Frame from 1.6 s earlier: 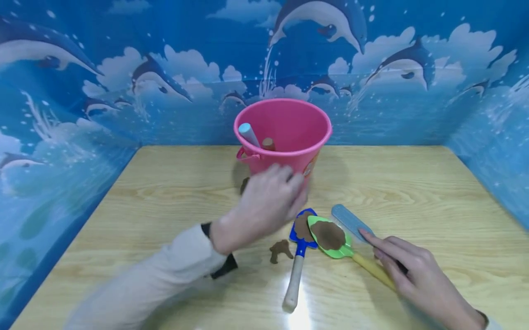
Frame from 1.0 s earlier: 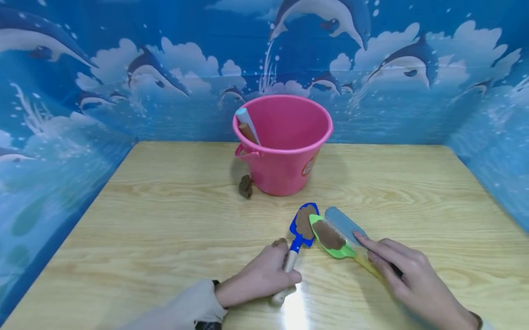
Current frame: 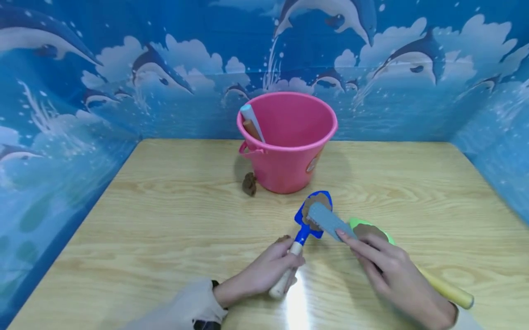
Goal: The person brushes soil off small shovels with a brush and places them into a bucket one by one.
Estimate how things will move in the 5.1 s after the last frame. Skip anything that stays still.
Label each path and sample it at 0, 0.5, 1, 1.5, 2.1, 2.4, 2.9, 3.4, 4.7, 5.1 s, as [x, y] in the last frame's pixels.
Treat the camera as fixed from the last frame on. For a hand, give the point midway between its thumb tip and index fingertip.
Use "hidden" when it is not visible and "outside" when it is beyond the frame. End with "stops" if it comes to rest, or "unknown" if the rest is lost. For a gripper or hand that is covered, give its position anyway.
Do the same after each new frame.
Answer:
blue shovel with pale wooden handle: [301, 238] [290, 264] [285, 261] [286, 258] [285, 256] [284, 256] [284, 259] [289, 263] stops
gray-blue scrub brush: [344, 234] [343, 231] [328, 248] [341, 231] [339, 230] [335, 234] [319, 248] [326, 246] [325, 244] [314, 261]
brown clump of soil: [314, 206] [303, 234] [293, 228] [298, 229] [296, 224] [294, 225] [288, 222] [302, 223] [303, 222] [302, 228]
left hand: [303, 262] [291, 291] [292, 285] [293, 281] [292, 278] [290, 281] [292, 281] [295, 288] stops
right hand: [348, 244] [347, 243] [337, 262] [345, 242] [345, 242] [339, 247] [324, 261] [332, 260] [332, 257] [323, 273]

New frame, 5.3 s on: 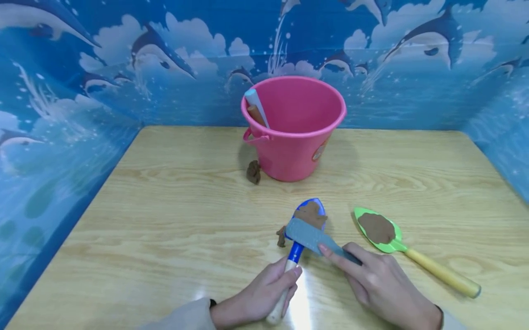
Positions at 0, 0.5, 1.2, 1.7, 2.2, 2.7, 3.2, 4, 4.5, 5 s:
gray-blue scrub brush: [326, 244] [342, 225] [331, 239] [334, 234] [343, 224] [330, 239] [341, 225] [341, 237] [342, 232] [349, 219]
brown clump of soil: [310, 215] [308, 218] [309, 213] [308, 212] [304, 218] [317, 217] [312, 229] [307, 213] [310, 222] [314, 226]
right hand: [332, 258] [345, 240] [337, 256] [340, 250] [351, 241] [337, 253] [348, 240] [350, 248] [351, 246] [356, 234]

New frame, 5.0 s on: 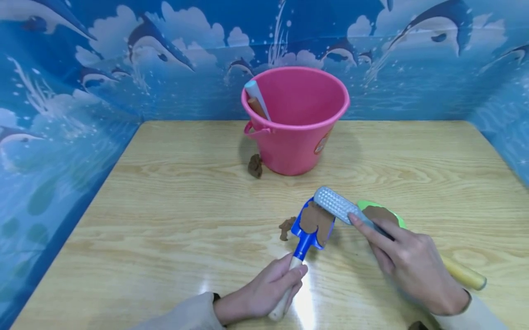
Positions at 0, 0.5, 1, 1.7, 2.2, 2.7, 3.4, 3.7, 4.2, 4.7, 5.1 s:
gray-blue scrub brush: [352, 214] [347, 225] [352, 214] [350, 215] [350, 218] [345, 220] [344, 221] [347, 216] [340, 226] [345, 220] [348, 213]
right hand: [359, 229] [354, 240] [358, 231] [357, 230] [358, 235] [349, 237] [349, 239] [350, 233] [349, 243] [350, 236] [352, 230]

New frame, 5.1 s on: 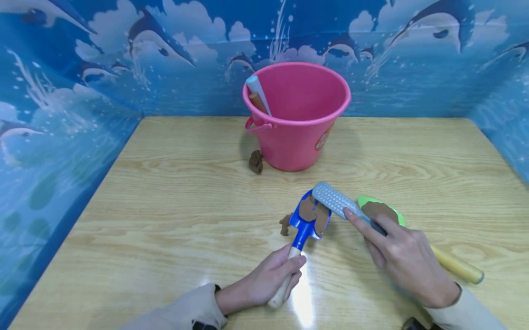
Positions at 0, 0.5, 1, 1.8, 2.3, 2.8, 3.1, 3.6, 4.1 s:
gray-blue scrub brush: [349, 208] [334, 231] [346, 215] [347, 233] [344, 221] [346, 220] [337, 232] [345, 216] [351, 208]
brown clump of soil: [314, 213] [313, 205] [316, 216] [305, 213] [304, 211] [303, 210] [302, 209] [306, 200] [313, 192]
right hand: [353, 225] [343, 241] [349, 233] [356, 247] [349, 235] [350, 232] [344, 245] [350, 230] [358, 220]

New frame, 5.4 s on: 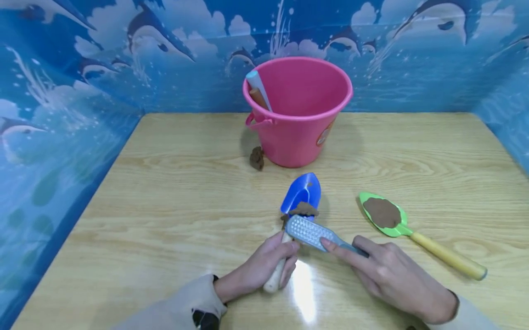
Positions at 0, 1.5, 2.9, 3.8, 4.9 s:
blue shovel with pale wooden handle: [290, 227] [298, 234] [299, 237] [301, 241] [302, 244]
gray-blue scrub brush: [327, 239] [340, 220] [339, 223] [329, 234] [357, 203]
brown clump of soil: [303, 210] [322, 190] [321, 176] stops
left hand: [301, 251] [301, 259] [303, 263] [305, 268] [304, 272]
right hand: [339, 247] [347, 234] [349, 233] [338, 244] [358, 218]

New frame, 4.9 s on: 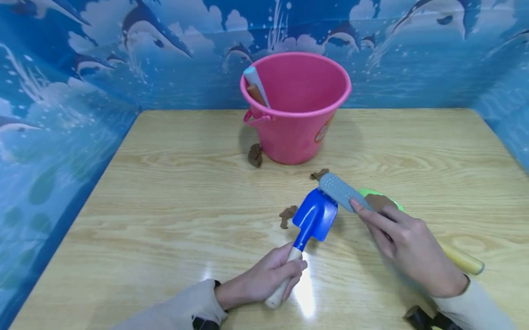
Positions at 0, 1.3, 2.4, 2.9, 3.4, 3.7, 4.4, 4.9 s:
blue shovel with pale wooden handle: [301, 241] [299, 237] [295, 232] [298, 229] [300, 233] stops
gray-blue scrub brush: [355, 200] [333, 227] [370, 190] [351, 209] [365, 195] [338, 228] [343, 218] [363, 197]
left hand: [303, 269] [300, 264] [305, 252] [302, 245] [305, 254] stops
right hand: [356, 215] [343, 238] [372, 206] [357, 225] [364, 215] [348, 239] [352, 232] [365, 215]

